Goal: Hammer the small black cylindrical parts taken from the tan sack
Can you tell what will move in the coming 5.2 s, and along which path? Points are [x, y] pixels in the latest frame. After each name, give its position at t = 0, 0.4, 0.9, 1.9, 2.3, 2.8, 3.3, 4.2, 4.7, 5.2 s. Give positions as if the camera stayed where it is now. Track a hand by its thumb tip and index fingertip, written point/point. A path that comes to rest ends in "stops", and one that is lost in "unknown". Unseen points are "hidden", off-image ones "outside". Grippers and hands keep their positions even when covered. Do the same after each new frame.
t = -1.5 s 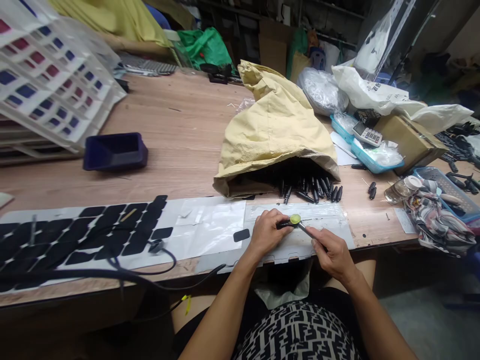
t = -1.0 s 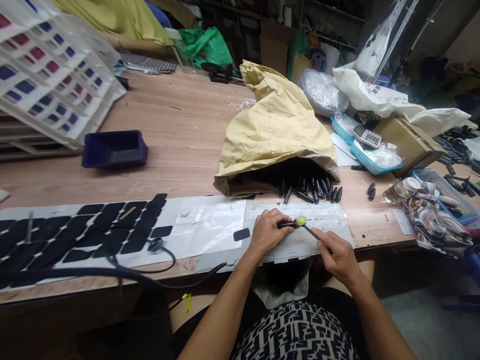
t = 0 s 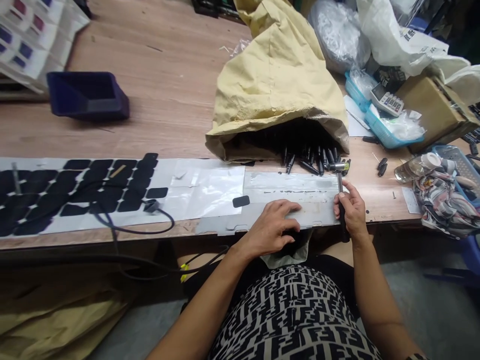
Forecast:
small hammer with yellow tip: [341, 198] [341, 195] [343, 194] [315, 205] [315, 204] [330, 194] [339, 192] [340, 190] [337, 190] [317, 205]
small black cylindrical part: [290, 163] [290, 163] [288, 166] [289, 193] [290, 193] [291, 194] [293, 242] hidden hidden hidden
small black cylindrical part: [284, 156] [284, 156] [284, 156] [284, 156] [284, 156] [284, 156] [284, 156] [285, 160] [291, 195] [289, 195]
left hand: [292, 239]/[297, 234] [292, 178]/[289, 174] [289, 168]/[287, 168] [293, 198]/[293, 192] [293, 198]/[294, 193] [292, 197]/[293, 194] [290, 244]/[297, 242] [290, 165]/[285, 166] [290, 198]/[289, 194] [289, 198]/[289, 193]
right hand: [339, 193]/[340, 181] [339, 194]/[341, 181] [340, 194]/[342, 182] [317, 210]/[309, 196] [318, 210]/[308, 195] [331, 198]/[328, 186] [338, 192]/[338, 181] [337, 192]/[338, 181] [336, 193]/[337, 181] [320, 212]/[310, 197]

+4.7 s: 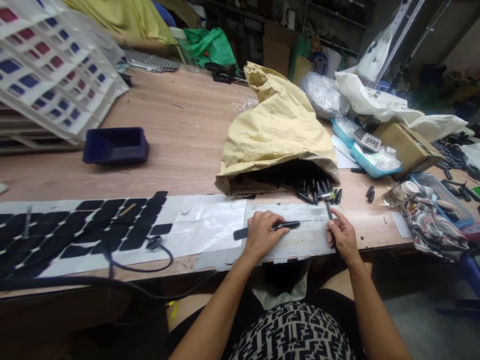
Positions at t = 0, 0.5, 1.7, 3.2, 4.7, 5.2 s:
small hammer with yellow tip: [330, 217] [312, 233] [337, 218] [334, 218] [309, 229] [334, 219]
small black cylindrical part: hidden hidden hidden [289, 217] [284, 217] [291, 255]
left hand: [287, 228]/[285, 224] [286, 228]/[286, 222] [291, 266]/[290, 261] [286, 217]/[287, 215] [284, 220]/[286, 216] [289, 258]/[291, 254]
right hand: [330, 220]/[329, 208] [315, 240]/[306, 226] [336, 217]/[335, 207] [332, 218]/[332, 208] [313, 234]/[304, 221] [333, 214]/[332, 205]

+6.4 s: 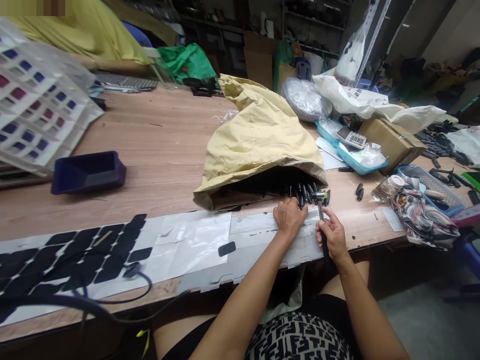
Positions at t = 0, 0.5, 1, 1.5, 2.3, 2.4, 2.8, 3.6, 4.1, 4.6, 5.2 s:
small hammer with yellow tip: [322, 222] [321, 221] [299, 231] [303, 232] [323, 221] [319, 221] [320, 220] [321, 220] [318, 221] [305, 229] [302, 235]
small black cylindrical part: [301, 202] [283, 225] [279, 224] [283, 224] [286, 270] hidden hidden hidden hidden hidden hidden
left hand: [306, 205]/[300, 206] [278, 228]/[280, 224] [277, 228]/[279, 222] [278, 227]/[281, 224] [283, 270]/[284, 267] [284, 284]/[286, 275] [281, 227]/[277, 226] [272, 220]/[271, 227] [282, 225]/[284, 221] [280, 228]/[282, 223] [281, 229]/[281, 224]
right hand: [319, 221]/[321, 209] [317, 220]/[318, 208] [302, 237]/[292, 225] [307, 237]/[297, 224] [321, 217]/[320, 207] [317, 219]/[316, 208] [317, 219]/[317, 208] [318, 219]/[318, 208] [316, 220]/[315, 208] [306, 234]/[297, 221] [307, 238]/[296, 226]

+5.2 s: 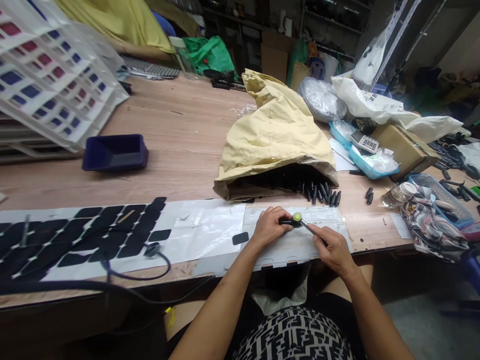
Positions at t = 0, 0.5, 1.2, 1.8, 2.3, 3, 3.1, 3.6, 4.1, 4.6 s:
small hammer with yellow tip: [313, 233] [319, 233] [335, 222] [337, 222] [338, 221] [330, 221] [326, 226] [312, 238] [322, 232] [339, 223]
small black cylindrical part: hidden hidden hidden [315, 197] [310, 203] [291, 229] [292, 229] [288, 228] [291, 229] [291, 263]
left hand: [290, 226]/[291, 221] [289, 226]/[291, 223] [290, 285]/[299, 278] [319, 204]/[311, 203] [310, 208]/[308, 205] [293, 232]/[294, 226] [293, 232]/[293, 227] [292, 231]/[294, 227] [292, 232]/[293, 227] [295, 264]/[295, 262]
right hand: [318, 236]/[307, 224] [322, 237]/[313, 225] [334, 221]/[332, 211] [335, 221]/[335, 211] [336, 221]/[336, 211] [330, 227]/[327, 214] [326, 231]/[323, 218] [319, 243]/[306, 232] [325, 237]/[317, 226] [337, 220]/[338, 210]

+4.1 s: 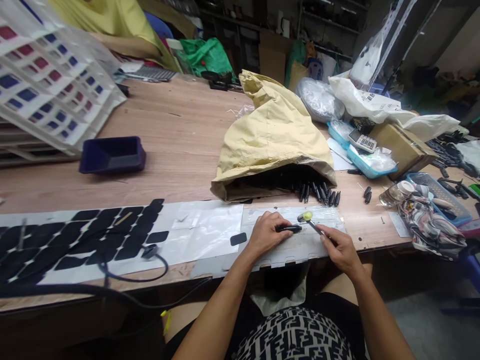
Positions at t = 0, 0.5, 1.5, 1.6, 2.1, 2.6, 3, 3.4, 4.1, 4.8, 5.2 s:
small hammer with yellow tip: [319, 232] [337, 222] [335, 221] [334, 221] [333, 221] [314, 233] [312, 234] [320, 229] [334, 221] stops
small black cylindrical part: [289, 229] [289, 263] hidden hidden hidden hidden hidden hidden hidden hidden hidden
small black cylindrical part: hidden hidden [253, 198] [263, 203] [292, 225] [292, 226] [291, 225] [293, 226] hidden hidden hidden
small black cylindrical part: hidden hidden hidden hidden hidden hidden hidden hidden hidden [254, 195] [290, 226]
left hand: [290, 232]/[291, 227] [293, 264]/[293, 262] [257, 200]/[255, 196] [268, 207]/[268, 202] [290, 228]/[292, 222] [291, 229]/[292, 224] [292, 228]/[293, 225] [292, 228]/[293, 224] [286, 288]/[293, 279] [257, 195]/[255, 191] [287, 228]/[288, 223]
right hand: [323, 237]/[315, 225] [335, 219]/[336, 209] [331, 221]/[333, 210] [331, 221]/[332, 210] [330, 223]/[331, 210] [315, 240]/[307, 224] [316, 241]/[305, 226] [322, 235]/[316, 222] [332, 218]/[332, 209] stops

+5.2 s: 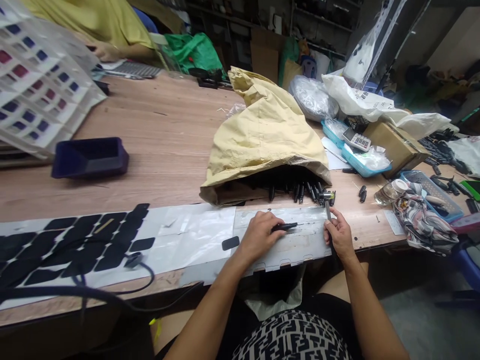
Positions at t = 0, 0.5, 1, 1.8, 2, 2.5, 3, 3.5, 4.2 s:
small hammer with yellow tip: [329, 220] [320, 226] [301, 240] [327, 221] [332, 222] [328, 221] [329, 222] [328, 221] [299, 240]
small black cylindrical part: [284, 227] [286, 229] [282, 229] [288, 233] [287, 273] hidden hidden hidden hidden
small black cylindrical part: [271, 192] [271, 192] [271, 192] [271, 192] [271, 192] [271, 192] [271, 195] [284, 231] [279, 230]
left hand: [282, 229]/[283, 225] [286, 233]/[286, 227] [286, 233]/[286, 231] [287, 238]/[287, 233] [288, 275]/[290, 269] [282, 221]/[278, 218] [273, 199]/[270, 200] [282, 234]/[282, 230] [282, 233]/[282, 231]
right hand: [325, 220]/[327, 208] [320, 232]/[318, 217] [309, 247]/[295, 233] [325, 222]/[325, 210] [329, 220]/[331, 209] [323, 222]/[326, 210] [324, 222]/[326, 210] [326, 222]/[326, 210] [308, 245]/[294, 233]

